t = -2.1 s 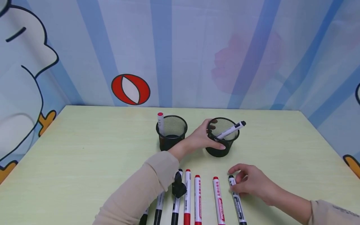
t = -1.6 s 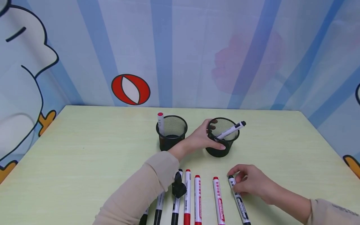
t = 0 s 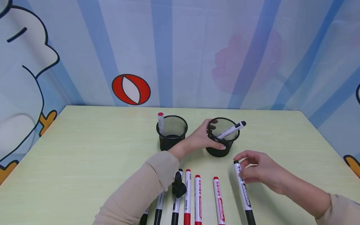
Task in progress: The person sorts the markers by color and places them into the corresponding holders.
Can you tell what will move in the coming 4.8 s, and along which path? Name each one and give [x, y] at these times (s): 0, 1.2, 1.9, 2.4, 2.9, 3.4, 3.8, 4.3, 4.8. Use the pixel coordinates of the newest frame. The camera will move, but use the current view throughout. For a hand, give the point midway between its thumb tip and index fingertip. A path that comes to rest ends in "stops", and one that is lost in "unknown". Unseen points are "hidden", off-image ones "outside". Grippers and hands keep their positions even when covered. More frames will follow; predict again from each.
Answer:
white marker with black cap: [244, 193] [248, 173] [251, 146] [251, 133] [249, 125] [245, 117] [243, 114] [239, 116] [236, 119]
right hand: [231, 162] [237, 143] [245, 119] [246, 108] [245, 102] [244, 97] [245, 96] [240, 99] [237, 104]

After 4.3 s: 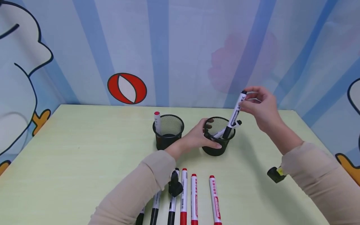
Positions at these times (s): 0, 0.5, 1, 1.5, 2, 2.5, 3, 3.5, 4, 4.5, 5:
white marker with black cap: [235, 115] [232, 118] [231, 119] [229, 120] [228, 127] stops
right hand: [236, 98] [233, 103] [232, 104] [230, 106] [229, 116] [227, 115] [228, 116] [233, 117] [238, 126] [233, 138] [222, 156]

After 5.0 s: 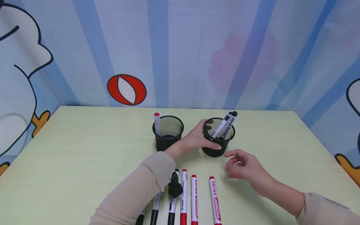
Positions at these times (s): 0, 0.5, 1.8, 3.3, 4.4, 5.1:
white marker with red cap: [215, 202] [215, 202] [215, 202] [218, 202] [217, 192] [214, 180]
left hand: [213, 131] [213, 131] [213, 131] [201, 142] [155, 124] [165, 130]
right hand: [221, 157] [215, 169] [206, 178] [209, 178] [208, 162] [206, 150]

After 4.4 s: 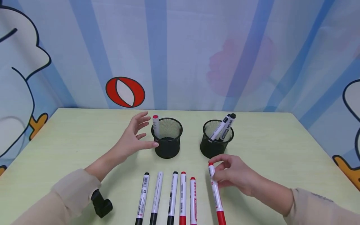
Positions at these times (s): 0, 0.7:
white marker with red cap: [217, 194] [213, 182]
left hand: [154, 126] [164, 132]
right hand: [207, 164] [205, 151]

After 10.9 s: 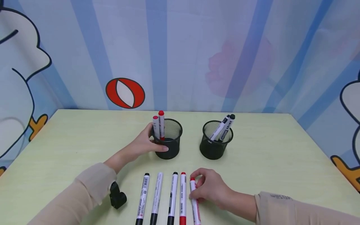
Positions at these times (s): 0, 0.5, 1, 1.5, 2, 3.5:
white marker with red cap: [195, 203] [197, 202] [198, 197] [198, 188] [198, 180] [189, 143]
right hand: [188, 180] [189, 179] [190, 169] [192, 159] [192, 151] [186, 120]

